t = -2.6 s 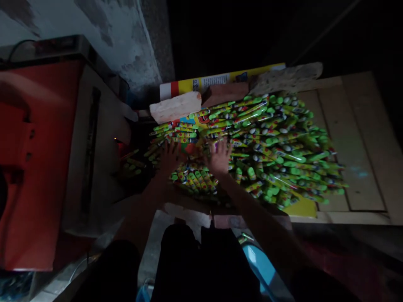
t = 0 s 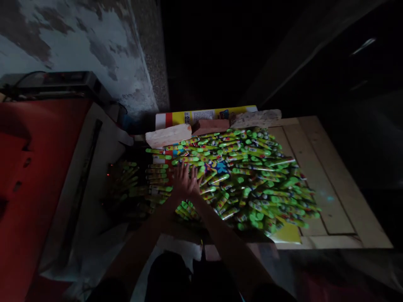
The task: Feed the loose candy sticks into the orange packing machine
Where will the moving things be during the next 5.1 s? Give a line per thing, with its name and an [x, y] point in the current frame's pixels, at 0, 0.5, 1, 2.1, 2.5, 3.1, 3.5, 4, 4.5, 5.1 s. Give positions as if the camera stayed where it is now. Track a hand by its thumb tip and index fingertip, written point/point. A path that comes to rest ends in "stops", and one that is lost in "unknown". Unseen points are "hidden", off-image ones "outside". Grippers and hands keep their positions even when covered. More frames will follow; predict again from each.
pile of green candy sticks: [233, 179] [231, 178] [229, 175] [220, 171] [227, 172] [226, 173] [218, 170] [222, 171] [233, 175] [236, 178]
left hand: [192, 177]/[187, 163] [196, 193]/[193, 177] [170, 184]/[164, 169] [168, 186]/[161, 172] [151, 185]/[158, 173] [145, 233]/[154, 224] [131, 263]/[144, 257] [123, 269]/[139, 262] [133, 264]/[143, 255] [160, 220]/[163, 208]
right hand: [183, 179]/[184, 167] [216, 185]/[228, 174] [173, 169]/[172, 157] [175, 179]/[178, 166] [161, 199]/[163, 182] [156, 189]/[155, 176] [150, 202]/[146, 187] [150, 202]/[144, 191] [158, 203]/[152, 192] [179, 190]/[178, 174]

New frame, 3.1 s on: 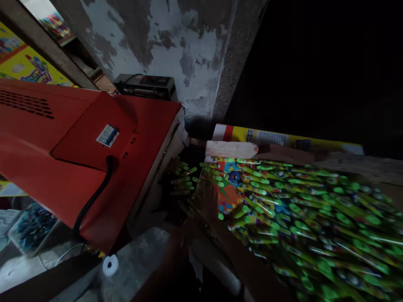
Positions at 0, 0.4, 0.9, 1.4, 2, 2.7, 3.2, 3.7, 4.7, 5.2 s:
pile of green candy sticks: [296, 216] [284, 208] [292, 213] [308, 225] [315, 231] [323, 226] [307, 219] [302, 215] [323, 229] [317, 221]
left hand: [187, 232]/[194, 228] [176, 254]/[183, 255] [170, 256]/[180, 258] [176, 256]/[182, 252] [205, 229]/[209, 219] [259, 199]/[258, 182] [212, 193]/[212, 178] [220, 183]/[219, 169] [239, 184]/[242, 170] [207, 183]/[209, 168]
right hand: [200, 194]/[202, 182] [190, 203]/[191, 189] [191, 204]/[188, 191] [198, 209]/[196, 195] [225, 207]/[228, 190] [263, 194]/[279, 183] [215, 191]/[218, 179] [222, 198]/[231, 184] [251, 181]/[261, 173] [211, 182]/[218, 172]

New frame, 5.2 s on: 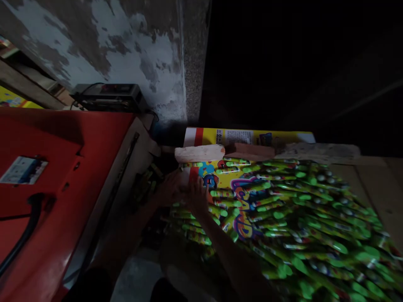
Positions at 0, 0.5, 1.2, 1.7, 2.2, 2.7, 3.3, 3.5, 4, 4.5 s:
pile of green candy sticks: [283, 216] [285, 220] [286, 218] [300, 228] [301, 223] [279, 221] [274, 216] [276, 214] [275, 218] [280, 219]
left hand: [182, 194]/[182, 176] [212, 230]/[214, 205] [177, 206]/[179, 193] [227, 259]/[230, 223] outside/[319, 269] [221, 247]/[229, 218] [180, 212]/[176, 190] [195, 207]/[191, 186] [212, 218]/[213, 199] [175, 201]/[173, 181]
right hand: [185, 191]/[192, 179] [211, 224]/[218, 203] [191, 235]/[186, 220] [263, 244]/[273, 223] [317, 272]/[343, 262] [234, 232]/[237, 211] [181, 216]/[181, 198] [201, 204]/[208, 188] [220, 206]/[226, 191] [180, 197]/[187, 182]

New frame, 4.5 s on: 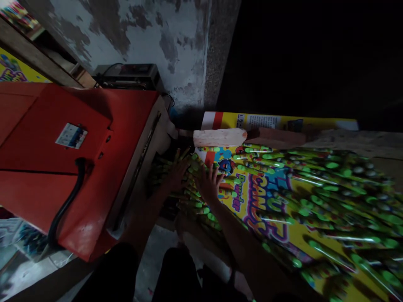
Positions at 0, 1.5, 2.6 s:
pile of green candy sticks: [302, 206] [314, 203] [299, 195]
left hand: [191, 181]/[190, 163] [284, 175]/[286, 156] [199, 175]/[198, 158]
right hand: [196, 178]/[203, 165] [312, 165]/[329, 158] [205, 178]/[209, 163]

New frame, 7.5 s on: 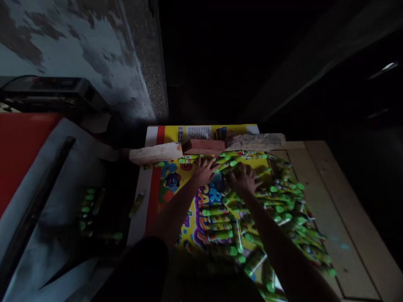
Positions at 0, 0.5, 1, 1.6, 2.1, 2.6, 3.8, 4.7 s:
pile of green candy sticks: [261, 206] [255, 217] [259, 217] [264, 218] [234, 216] [163, 215] [159, 216] [197, 241]
left hand: [216, 173]/[221, 163] [156, 196]/[161, 184] unknown
right hand: [231, 169]/[241, 162] [169, 193]/[178, 182] [168, 204]/[175, 188] [305, 226]/[316, 226] [233, 218]/[247, 208] [157, 211]/[162, 194] [156, 192]/[155, 180] [207, 247]/[195, 234]

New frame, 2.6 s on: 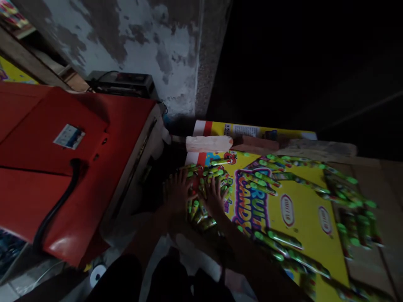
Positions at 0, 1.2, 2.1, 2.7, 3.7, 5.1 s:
pile of green candy sticks: [205, 197] [201, 197] [234, 228] [257, 206] [329, 197] [193, 190]
left hand: [196, 194]/[195, 175] [195, 205]/[200, 190] [222, 242]/[235, 222] [187, 204]/[189, 183] [291, 190]/[298, 171] [185, 190]/[181, 174]
right hand: [200, 193]/[205, 180] [200, 177]/[199, 167] [242, 237]/[232, 221] [192, 210]/[194, 191] unknown

